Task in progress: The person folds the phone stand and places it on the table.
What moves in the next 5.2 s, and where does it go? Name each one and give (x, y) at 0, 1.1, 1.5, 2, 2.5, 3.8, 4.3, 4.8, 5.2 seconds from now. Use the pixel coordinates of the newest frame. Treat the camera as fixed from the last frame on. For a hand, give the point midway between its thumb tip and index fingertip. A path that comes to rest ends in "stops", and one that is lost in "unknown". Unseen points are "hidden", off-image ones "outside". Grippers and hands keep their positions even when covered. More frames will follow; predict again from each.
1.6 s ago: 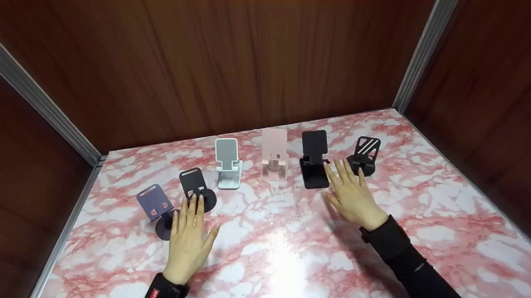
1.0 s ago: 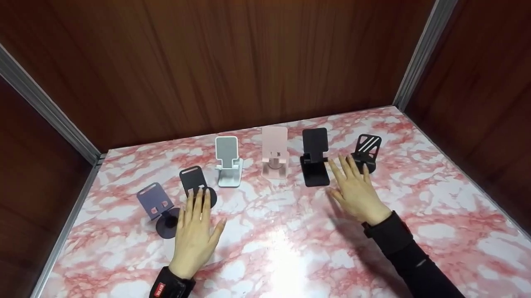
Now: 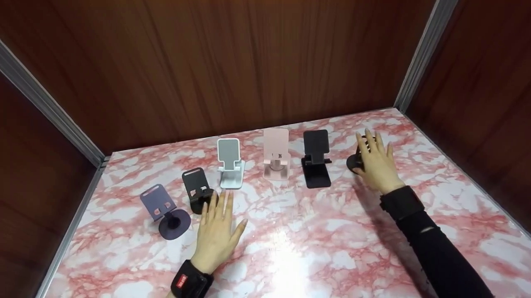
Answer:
black slotted phone stand with round base: (360, 156) (360, 155) (360, 156) (360, 159) (353, 165) (300, 185) (291, 189) (287, 188) (284, 187)
left hand: (242, 204) (256, 201) (255, 200) (256, 201) (261, 202) (286, 195) (286, 198) (279, 199) (276, 197)
right hand: (359, 149) (370, 145) (370, 144) (369, 147) (364, 153) (309, 172) (300, 177) (292, 174) (299, 167)

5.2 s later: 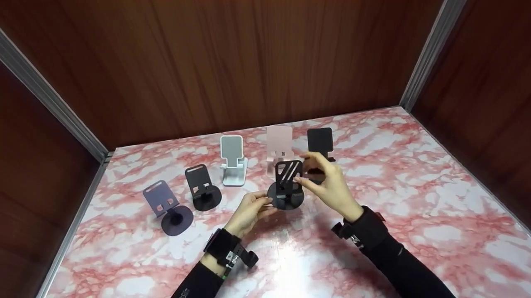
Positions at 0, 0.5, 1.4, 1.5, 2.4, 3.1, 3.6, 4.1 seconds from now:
right hand: (302, 165) (297, 175) (300, 180) (301, 180) (299, 186) (298, 188) (300, 190) (301, 193)

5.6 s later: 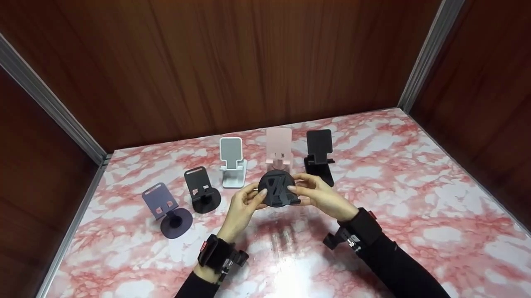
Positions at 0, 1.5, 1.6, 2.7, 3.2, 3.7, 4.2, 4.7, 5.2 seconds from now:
black slotted phone stand with round base: (279, 189) (279, 193) (279, 193) (280, 196) (280, 195) (281, 196) (292, 194) (318, 194) (344, 193)
left hand: (272, 186) (276, 193) (276, 193) (277, 194) (277, 194) (276, 190) (266, 183) (259, 187) (258, 188)
right hand: (292, 182) (293, 184) (293, 184) (291, 192) (291, 188) (292, 188) (303, 186) (328, 186) (354, 186)

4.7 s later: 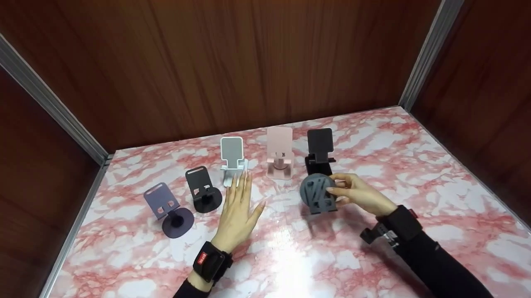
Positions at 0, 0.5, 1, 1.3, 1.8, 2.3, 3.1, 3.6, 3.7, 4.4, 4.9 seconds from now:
black slotted phone stand with round base: (319, 193) (344, 193) (365, 190) (368, 186) (368, 184) (365, 182) (364, 184) (359, 184) stops
right hand: (329, 185) (356, 185) (375, 183) (378, 177) (378, 173) (375, 172) (371, 171) (361, 166) (357, 166) (342, 155) (338, 147)

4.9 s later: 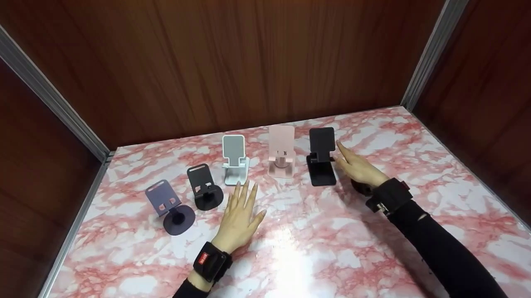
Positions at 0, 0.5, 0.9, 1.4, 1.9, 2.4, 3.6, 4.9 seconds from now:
black phone stand with rectangular base: (321, 157) (321, 157) (322, 157) (322, 158) (321, 161) (310, 169) (286, 181) (289, 191)
right hand: (340, 146) (341, 143) (336, 145) (335, 146) (334, 149) (323, 156) (301, 168) (293, 171)

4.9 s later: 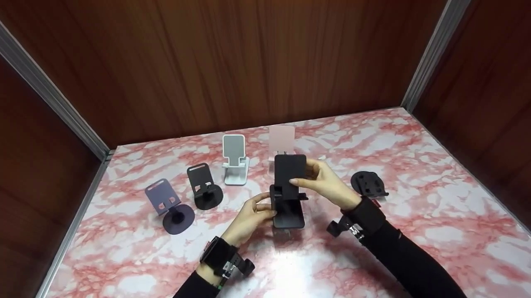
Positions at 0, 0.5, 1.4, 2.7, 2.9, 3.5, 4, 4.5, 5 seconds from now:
left hand: (279, 200) (280, 201) (283, 201) (278, 191) (280, 190) (272, 187) (274, 188) stops
right hand: (293, 171) (292, 173) (295, 170) (293, 188) (292, 189) (293, 183) (300, 174) (300, 186) (298, 188)

